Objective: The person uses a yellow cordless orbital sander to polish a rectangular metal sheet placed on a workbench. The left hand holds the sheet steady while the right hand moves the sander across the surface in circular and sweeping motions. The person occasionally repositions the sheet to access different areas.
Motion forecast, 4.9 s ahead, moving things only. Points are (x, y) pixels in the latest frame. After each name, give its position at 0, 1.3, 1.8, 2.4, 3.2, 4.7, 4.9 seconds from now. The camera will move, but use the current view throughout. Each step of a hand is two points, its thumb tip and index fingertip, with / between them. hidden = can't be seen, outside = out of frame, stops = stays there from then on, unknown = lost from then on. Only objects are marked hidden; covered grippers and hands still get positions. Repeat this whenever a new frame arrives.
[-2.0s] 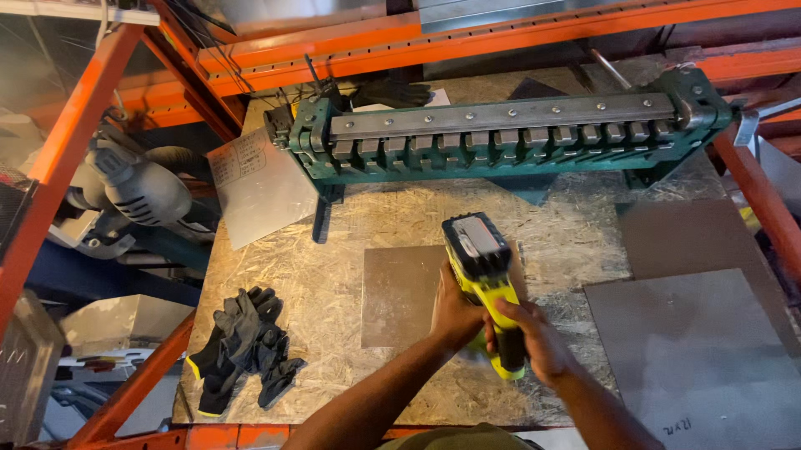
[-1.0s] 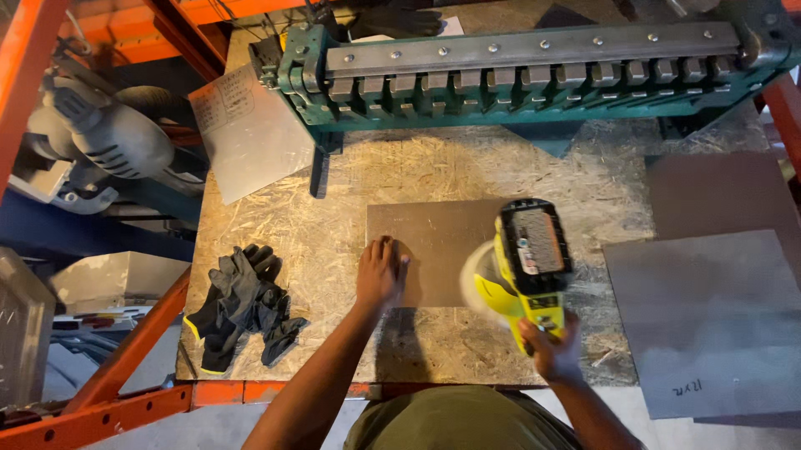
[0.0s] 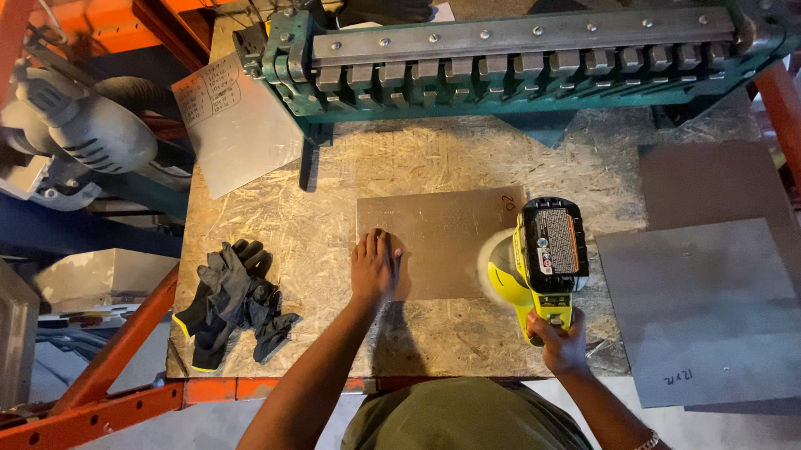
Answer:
yellow cordless orbital sander: (541, 267) (515, 202) (530, 266) (483, 225) (473, 228) (463, 230) (472, 248)
right hand: (531, 315)/(533, 328) (504, 233)/(517, 254) (531, 318)/(531, 320) (473, 258)/(486, 253) (476, 270)/(493, 267) (490, 259)/(483, 274) (473, 299)/(490, 286)

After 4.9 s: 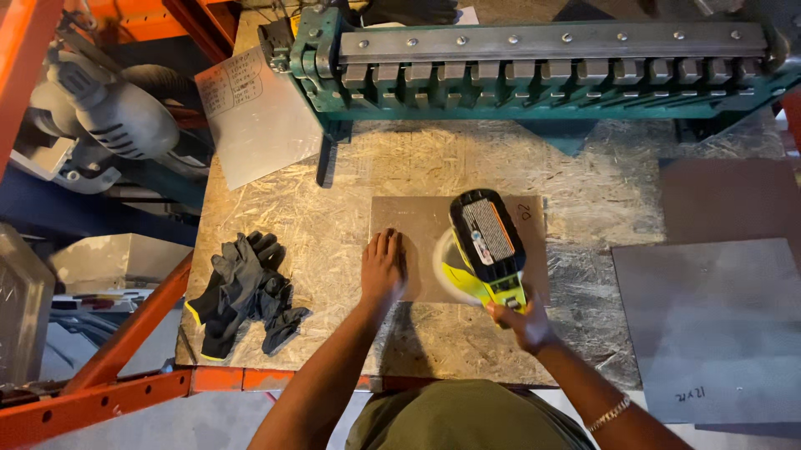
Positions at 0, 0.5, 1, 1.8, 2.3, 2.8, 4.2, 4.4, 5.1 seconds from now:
yellow cordless orbital sander: (484, 254) (522, 258) (489, 211) (482, 263) (471, 274) (514, 277) (491, 245) (512, 263) (490, 198)
left hand: (403, 256)/(397, 235) (403, 253)/(398, 235) (399, 253)/(396, 237) (401, 259)/(395, 237) (398, 258)/(393, 237) (400, 256)/(393, 235) (406, 280)/(400, 240) stops
right hand: (483, 305)/(501, 293) (521, 308)/(537, 296) (473, 240)/(487, 255) (484, 317)/(499, 307) (471, 326)/(482, 314) (520, 334)/(525, 336) (507, 270)/(504, 284) (511, 315)/(517, 320) (481, 232)/(498, 200)

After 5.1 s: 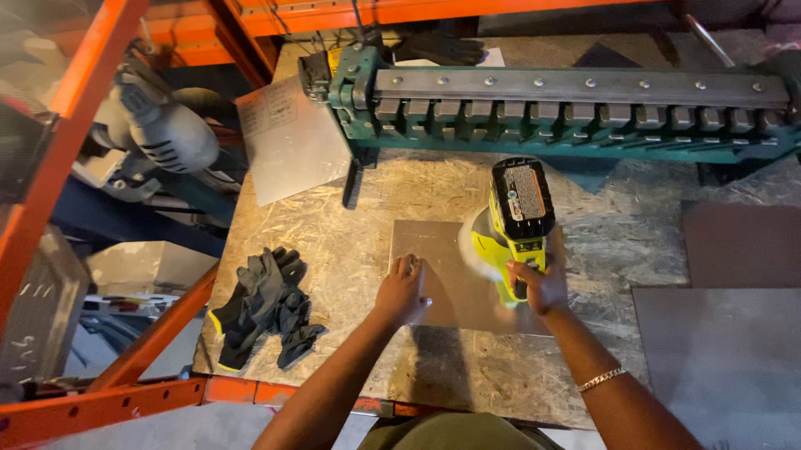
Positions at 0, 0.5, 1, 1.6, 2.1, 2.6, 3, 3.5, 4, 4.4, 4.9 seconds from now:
yellow cordless orbital sander: (514, 228) (513, 255) (537, 280) (507, 232) (495, 272) (527, 276) (549, 235) (559, 299) (511, 245) (538, 228) (563, 294)
right hand: (504, 260)/(522, 230) (507, 291)/(515, 295) (538, 330)/(543, 340) (500, 263)/(538, 223) (488, 323)/(516, 310) (530, 326)/(530, 327) (543, 268)/(546, 288) (558, 345)/(566, 339) (505, 268)/(519, 271) (525, 259)/(539, 273) (560, 348)/(560, 352)

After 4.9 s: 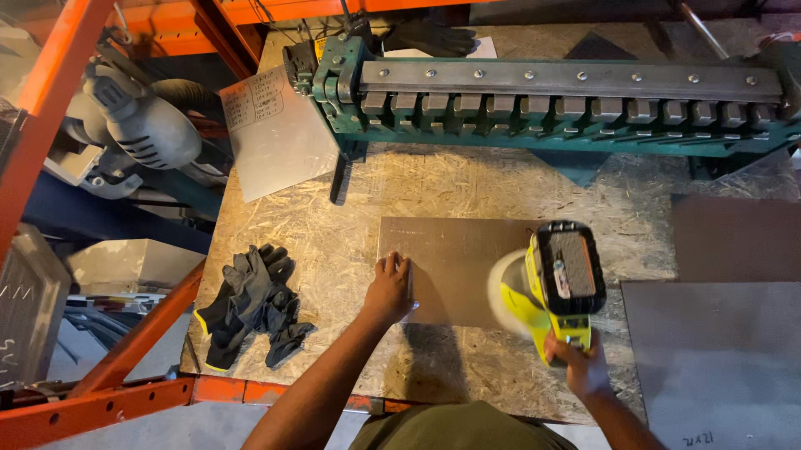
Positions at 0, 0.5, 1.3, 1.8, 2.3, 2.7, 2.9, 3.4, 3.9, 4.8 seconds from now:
yellow cordless orbital sander: (554, 289) (497, 269) (407, 221) (444, 218) (527, 228) (492, 239) (456, 235) (404, 229) (441, 236) (539, 258)
left hand: (417, 308)/(408, 261) (419, 306)/(407, 258) (415, 307)/(378, 256) (414, 308)/(383, 262) (416, 307)/(396, 271) (415, 306)/(388, 263) (415, 304)/(382, 251) (416, 305)/(364, 257) (417, 307)/(370, 254) (418, 302)/(403, 263)
right hand: (551, 343)/(551, 347) (495, 319)/(501, 323) (404, 261)/(418, 261) (442, 257)/(454, 267) (514, 262)/(527, 281) (487, 277)/(506, 278) (454, 284)/(462, 295) (405, 269)/(419, 270) (444, 273)/(456, 277) (535, 299)/(541, 307)

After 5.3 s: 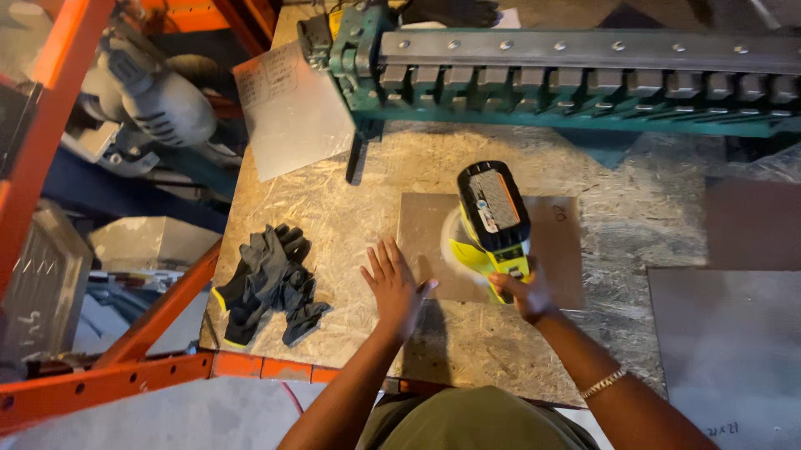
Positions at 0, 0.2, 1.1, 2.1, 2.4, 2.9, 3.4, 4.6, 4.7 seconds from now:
yellow cordless orbital sander: (491, 229) (456, 221) (447, 227) (443, 220) (409, 240) (427, 257) (411, 252) (400, 239) (405, 218)
left hand: (436, 284)/(389, 241) (433, 283)/(386, 237) (472, 262)/(456, 252) (448, 260)/(449, 276) (412, 279)/(414, 294) (439, 303)/(439, 316) (424, 295)/(424, 310) (416, 278)/(418, 291) (417, 255)/(420, 277)
right hand: (486, 275)/(504, 271) (455, 265)/(468, 272) (438, 274)/(449, 267) (538, 287)/(544, 252) (534, 294)/(541, 255) (532, 275)/(541, 262) (533, 285)/(539, 256) (534, 292)/(538, 260) (530, 292)/(536, 254)

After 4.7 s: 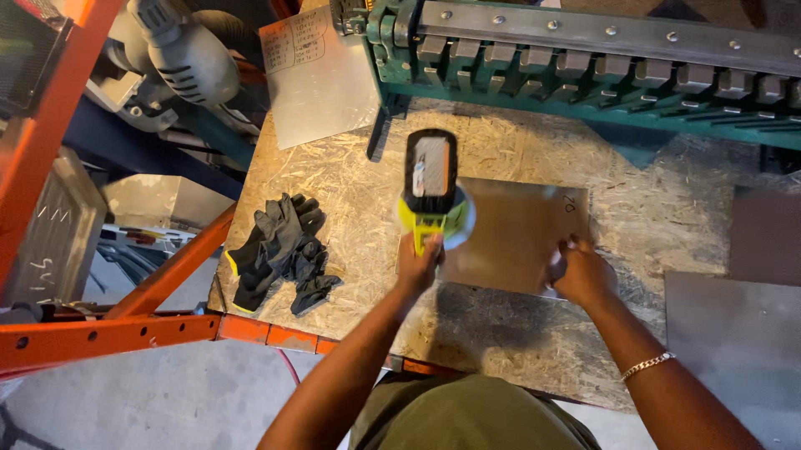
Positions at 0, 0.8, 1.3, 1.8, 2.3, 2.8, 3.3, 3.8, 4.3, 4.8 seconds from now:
yellow cordless orbital sander: (433, 195) (417, 221) (461, 233) (475, 167) (428, 166) (492, 175) (505, 189) (429, 180) (452, 192) (528, 205)
left hand: (442, 234)/(442, 256) (414, 262)/(412, 277) (462, 277)/(455, 287) (480, 203)/(476, 224) (431, 199)/(435, 215) (497, 212)/(491, 228) (507, 227)/(499, 243) (438, 216)/(441, 235) (457, 230)/(456, 248) (531, 249)/(521, 265)

